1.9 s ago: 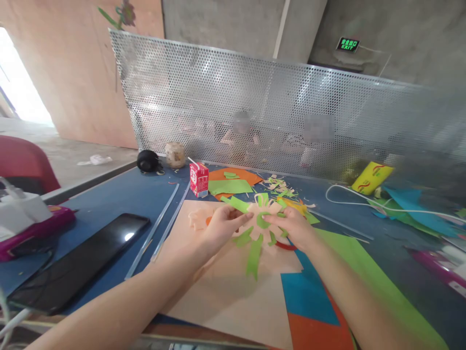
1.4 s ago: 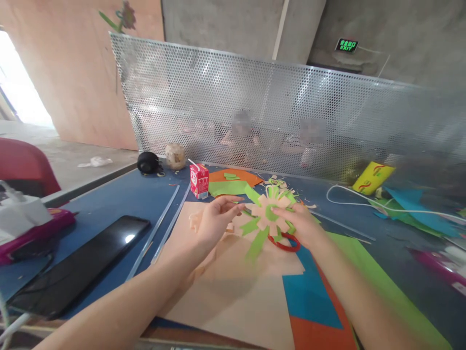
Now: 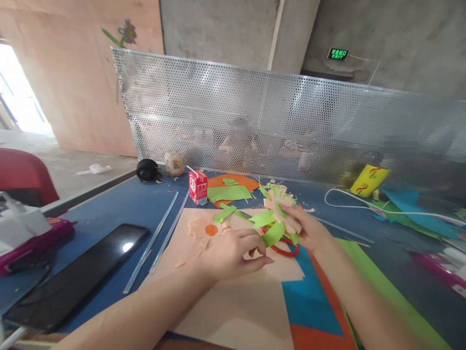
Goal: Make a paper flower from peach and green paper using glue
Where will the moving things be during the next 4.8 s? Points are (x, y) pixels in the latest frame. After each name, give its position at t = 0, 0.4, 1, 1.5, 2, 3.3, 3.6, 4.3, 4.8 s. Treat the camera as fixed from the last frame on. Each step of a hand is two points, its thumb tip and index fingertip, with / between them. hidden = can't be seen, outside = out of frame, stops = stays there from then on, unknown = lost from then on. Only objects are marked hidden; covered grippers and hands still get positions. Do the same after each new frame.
peach and green paper flower: (279, 213) (272, 216) (268, 221) (268, 221) (268, 221) (265, 224) (264, 225) (262, 226) (260, 229)
left hand: (268, 258)/(263, 261) (237, 226)/(241, 229) (231, 207)/(242, 196) (213, 186)/(217, 183) (212, 189)/(216, 187) (229, 210)/(237, 210) (232, 209)/(235, 207) (243, 219)/(246, 209) (249, 218)/(247, 215)
right hand: (278, 208)/(288, 221) (273, 212)/(270, 213) (269, 215)/(267, 216) (270, 215)/(270, 216) (270, 217)/(269, 217) (266, 219)/(268, 217) unknown

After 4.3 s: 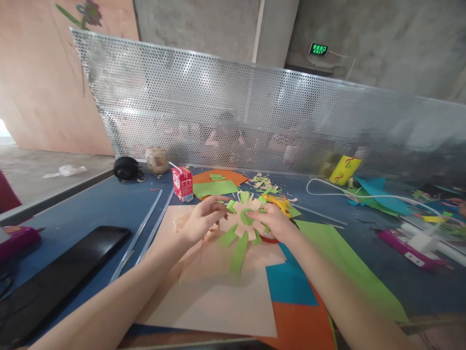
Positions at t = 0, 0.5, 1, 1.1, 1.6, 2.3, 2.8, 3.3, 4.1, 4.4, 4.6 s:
right hand: (245, 214)/(243, 210) (242, 217)/(242, 214) (244, 216)/(244, 212) (245, 216)/(244, 212) (244, 223)/(243, 219) (244, 217)/(243, 218) (244, 218)/(242, 217) (244, 219)/(244, 220) (245, 217)/(243, 217) stops

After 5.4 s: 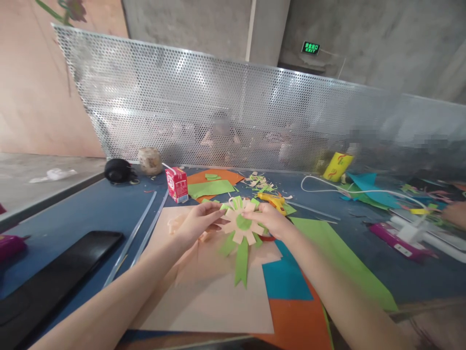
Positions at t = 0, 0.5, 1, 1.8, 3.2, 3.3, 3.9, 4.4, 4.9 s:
peach and green paper flower: (243, 223) (243, 223) (242, 225) (240, 221) (236, 207) stops
left hand: (228, 210)/(224, 211) (226, 208)/(225, 207) (226, 209)/(228, 205) (229, 211)/(228, 197) (221, 207)/(218, 206) (221, 207)/(218, 206) (220, 209)/(214, 207) (221, 207)/(219, 207) (218, 204)/(219, 203)
right hand: (241, 215)/(239, 215) (241, 215)/(238, 215) (241, 217)/(239, 217) (239, 213)/(241, 217) (252, 201)/(250, 195) (251, 201)/(249, 196) (247, 205)/(247, 198) (248, 205)/(248, 199) (253, 196)/(249, 192)

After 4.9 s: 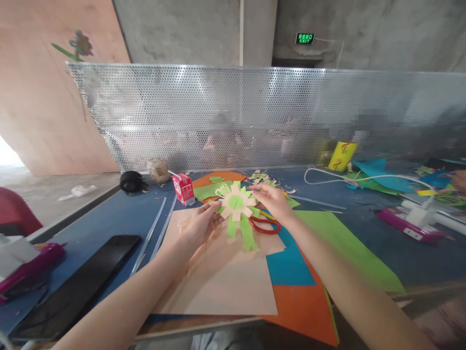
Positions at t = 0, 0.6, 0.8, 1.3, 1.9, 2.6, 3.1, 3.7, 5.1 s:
left hand: (221, 203)/(222, 202) (219, 202)/(219, 203) (218, 201)/(219, 202) (220, 201)/(220, 202) (227, 211)/(225, 207) (229, 211)/(225, 209) (229, 212)/(227, 208) (226, 207)/(227, 207) (224, 203)/(223, 202)
right hand: (253, 192)/(249, 189) (253, 194)/(250, 190) (253, 194)/(249, 191) (253, 195)/(251, 192) (257, 189)/(256, 189) (258, 189)/(258, 189) (257, 190)/(256, 189) (258, 190)/(257, 189) (248, 204)/(250, 179)

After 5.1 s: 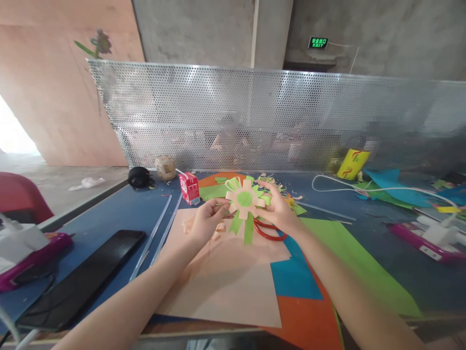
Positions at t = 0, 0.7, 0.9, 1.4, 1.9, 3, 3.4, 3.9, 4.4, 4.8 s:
left hand: (231, 205)/(229, 204) (230, 204)/(229, 204) (229, 203)/(227, 203) (228, 201)/(231, 204) (231, 208)/(231, 205) (239, 213)/(234, 208) (240, 213)/(237, 206) (239, 213)/(237, 208) (237, 211)/(238, 208) (230, 207)/(230, 207)
right hand: (255, 208)/(258, 183) (258, 200)/(265, 181) (257, 200)/(263, 183) (259, 200)/(264, 185) (258, 200)/(264, 186) (247, 212)/(252, 196) (247, 211)/(254, 196) (248, 211)/(254, 195) (250, 209)/(257, 191) (252, 208)/(256, 190)

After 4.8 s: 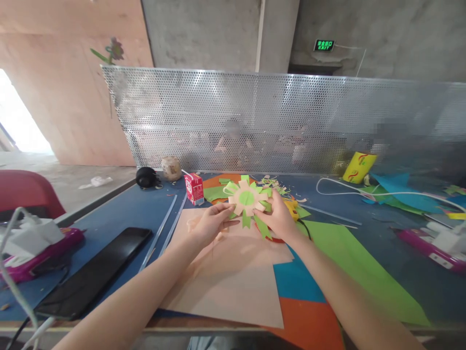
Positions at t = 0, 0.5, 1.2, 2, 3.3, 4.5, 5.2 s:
left hand: (234, 207)/(234, 208) (233, 208)/(232, 205) (233, 208)/(231, 205) (236, 210)/(235, 206) (241, 214)/(240, 208) stops
right hand: (256, 209)/(260, 191) (255, 210)/(260, 192) (254, 211)/(259, 194) (255, 212)/(258, 193) (251, 213)/(253, 206) stops

